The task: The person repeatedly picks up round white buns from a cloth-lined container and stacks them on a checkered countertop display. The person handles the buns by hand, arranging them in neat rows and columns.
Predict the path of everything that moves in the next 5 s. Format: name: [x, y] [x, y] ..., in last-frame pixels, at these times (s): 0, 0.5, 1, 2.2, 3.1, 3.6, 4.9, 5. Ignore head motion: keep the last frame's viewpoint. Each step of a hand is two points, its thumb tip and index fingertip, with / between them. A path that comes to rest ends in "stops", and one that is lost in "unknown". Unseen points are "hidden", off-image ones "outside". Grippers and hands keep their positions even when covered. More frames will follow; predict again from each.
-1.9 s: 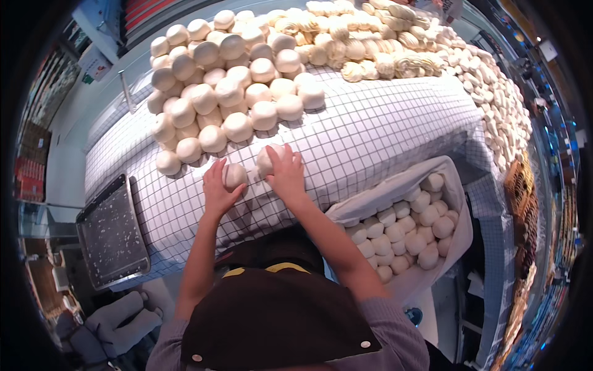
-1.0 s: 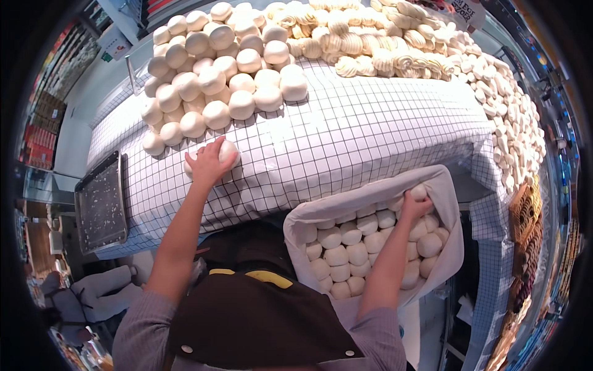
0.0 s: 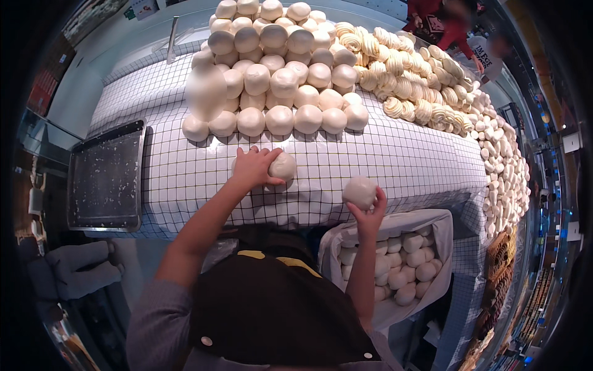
round white bun: [246, 167] [240, 178] [212, 70] [220, 56] stops
round white bun: [282, 167] [268, 174] [253, 73] [248, 54] stops
round white bun: [359, 194] [292, 170] [278, 65] [277, 54] stops
round white bun: hidden hidden hidden hidden [376, 265] [376, 265] [262, 167] [251, 164]
round white bun: hidden hidden hidden hidden [390, 280] [391, 278] [321, 176] [298, 166]
left hand: [282, 187]/[279, 153] [264, 195]/[261, 162] [242, 91]/[248, 59] [327, 229]/[340, 222] [336, 253]/[344, 252] [358, 271]/[379, 264] [261, 165]/[260, 150] [242, 159]/[244, 141]
right hand: [349, 204]/[376, 187] [276, 195]/[278, 161] [264, 92]/[268, 65] [388, 267]/[401, 268] [383, 286]/[398, 281] [382, 287]/[399, 281] [328, 195]/[338, 174] [305, 177]/[310, 161]

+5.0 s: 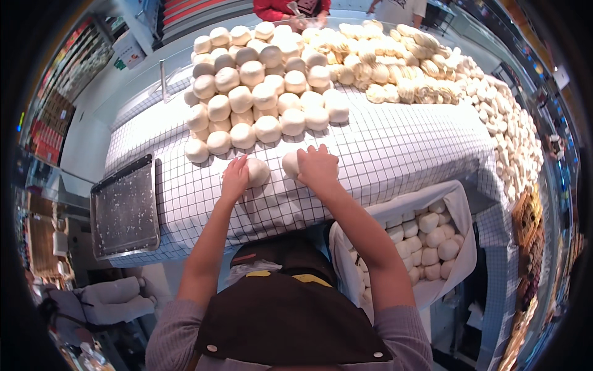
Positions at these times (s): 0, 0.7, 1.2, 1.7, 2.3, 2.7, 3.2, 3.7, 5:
round white bun: [255, 173] [258, 171] [254, 167] [255, 168] [255, 168] [255, 168] [261, 169] [264, 170] [260, 116]
round white bun: [295, 165] [288, 171] [286, 166] [284, 160] [282, 165] [283, 164] [288, 167] [293, 167] [287, 112]
round white bun: [320, 163] [321, 167] [315, 162] [314, 159] [314, 159] [314, 159] [314, 159] [317, 157] [292, 93]
round white bun: hidden hidden hidden hidden [443, 257] [441, 250] [344, 166] [338, 156] [313, 82]
left hand: [246, 170]/[245, 154] [287, 182]/[288, 159] [290, 179]/[287, 154] [309, 170]/[308, 150] [306, 173]/[311, 152] [309, 176]/[312, 151] [273, 187]/[265, 159] [291, 185]/[285, 159] [285, 131]/[274, 116]
right hand: [302, 174]/[304, 159] [321, 179]/[335, 154] [315, 175]/[325, 155] [420, 204]/[426, 198] [436, 253]/[448, 251] [452, 261]/[444, 247] [352, 151]/[361, 156] [315, 177]/[330, 149] [298, 115]/[297, 89]

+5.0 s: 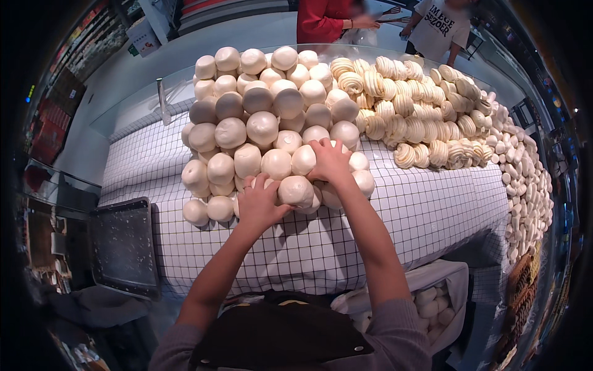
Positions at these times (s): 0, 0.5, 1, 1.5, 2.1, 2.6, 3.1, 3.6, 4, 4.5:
round white bun: [263, 191] [270, 200] [311, 183] [325, 190] [313, 179] [308, 191] [317, 182] [307, 178] [316, 188] [316, 188]
round white bun: [296, 191] [297, 198] [360, 189] [347, 172] [345, 167] [350, 172] stops
round white bun: [304, 160] [319, 163] [319, 163] [319, 163] [319, 163] [319, 163] [319, 163] [319, 163] [319, 163] hidden
round white bun: [332, 154] [348, 153] stops
left hand: [291, 209]/[280, 186] [291, 219]/[279, 195] [321, 191]/[320, 176] [334, 201]/[335, 184] [327, 185]/[322, 166] [286, 181]/[291, 161] [295, 189]/[297, 157] [288, 176]/[267, 150] [278, 217]/[268, 190] [284, 260]/[288, 244]
right hand: [309, 181]/[310, 146] [302, 213]/[310, 181] [352, 196]/[367, 174] [343, 178]/[352, 155] [336, 182]/[354, 152] [316, 210]/[322, 177] [315, 200]/[326, 170] [309, 195]/[314, 169] [343, 244]/[362, 227] [362, 317]/[380, 317]

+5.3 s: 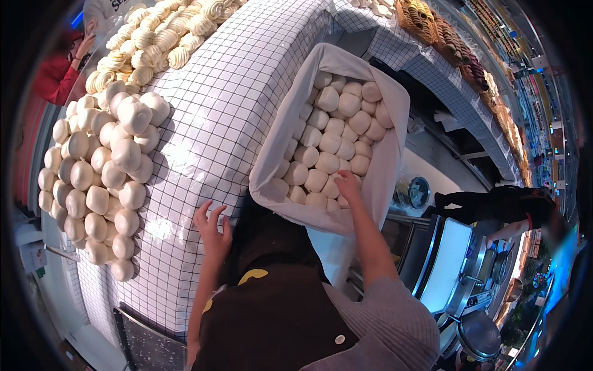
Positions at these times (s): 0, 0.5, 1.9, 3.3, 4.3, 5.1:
round white bun: hidden [328, 103] [315, 135] [160, 264] [119, 271] [109, 257]
round white bun: hidden [347, 108] [338, 132] [157, 244] [114, 239] [112, 227]
round white bun: hidden hidden hidden [178, 222] [117, 210] [119, 198]
left hand: [224, 219]/[224, 208] [268, 202]/[272, 190] [325, 149]/[313, 123] [171, 255]/[149, 249] [132, 252]/[106, 236] [123, 246]/[105, 234]
right hand: [333, 179]/[338, 172] [344, 122]/[356, 97] [341, 146]/[343, 123] [163, 240]/[152, 225] [129, 224]/[107, 220] [111, 231]/[115, 206]

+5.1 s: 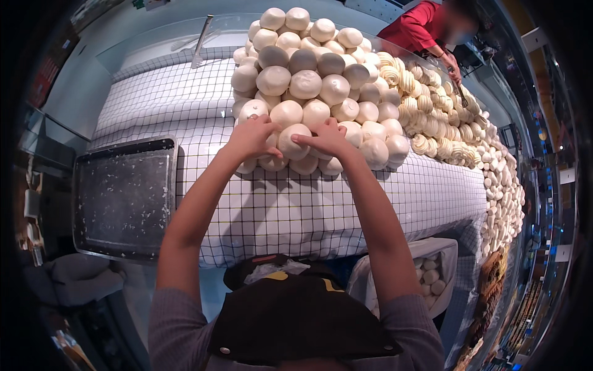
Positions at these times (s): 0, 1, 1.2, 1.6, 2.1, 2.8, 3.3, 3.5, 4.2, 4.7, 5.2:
round white bun: hidden hidden hidden hidden hidden hidden hidden [427, 279] [411, 274] [399, 270] [388, 235]
round white bun: hidden hidden hidden [425, 280] [425, 280] [424, 284] [415, 288] [407, 291] [400, 292] [384, 287] [373, 258]
round white bun: hidden hidden hidden [443, 290] [440, 295] [437, 302] [429, 305] [424, 307] [422, 292] [408, 282] [398, 280]
left hand: [278, 159]/[278, 129] [325, 205]/[336, 187] [331, 220]/[343, 203] [341, 245]/[355, 235] [416, 276]/[418, 277] [441, 283]/[431, 274] [425, 288]/[424, 285] [412, 295]/[418, 289] [395, 295]/[413, 286] [381, 293]/[391, 281] [365, 271]/[382, 249]
right hand: [293, 143]/[306, 133] outside outside [425, 277]/[429, 274] [441, 283]/[444, 283] [438, 293]/[435, 295] [427, 293]/[424, 294] [421, 296]/[424, 296] [410, 291]/[418, 289] [395, 289]/[407, 284] [383, 282]/[397, 272]

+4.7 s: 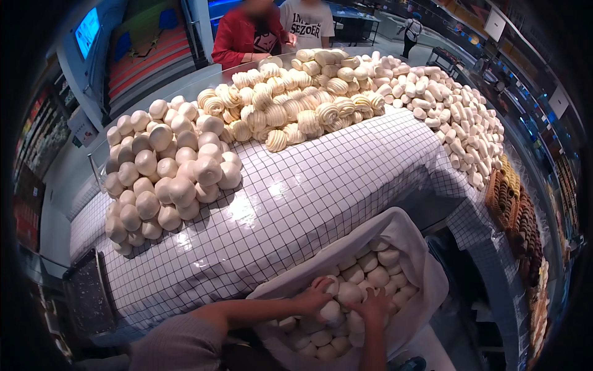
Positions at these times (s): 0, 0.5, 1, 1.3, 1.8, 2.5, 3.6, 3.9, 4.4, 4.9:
round white bun: [328, 286] [230, 260] [155, 261] [160, 264] [151, 259] [171, 149] [168, 153] [160, 149] hidden hidden
round white bun: [330, 311] [243, 290] [177, 259] [181, 254] [171, 250] [194, 139] [184, 140] [177, 137] hidden hidden
round white bun: [350, 295] [338, 297] [205, 254] [181, 252] [163, 238] [198, 123] [194, 122] [182, 116] hidden hidden
left hand: [323, 321]/[332, 301] [236, 306]/[240, 276] [180, 263]/[168, 257] [177, 268]/[162, 248] [167, 270]/[159, 246] [180, 156]/[176, 139] [191, 157]/[193, 138] [185, 164]/[184, 140] [258, 287]/[267, 280] [286, 319]/[295, 314]
right hand: [347, 308]/[368, 293] [333, 304]/[345, 285] [218, 263]/[235, 240] [195, 271]/[192, 233] [179, 262]/[173, 236] [201, 152]/[209, 129] [195, 132]/[206, 118] [211, 148]/[213, 141] [345, 305]/[372, 302] [345, 302]/[368, 303]

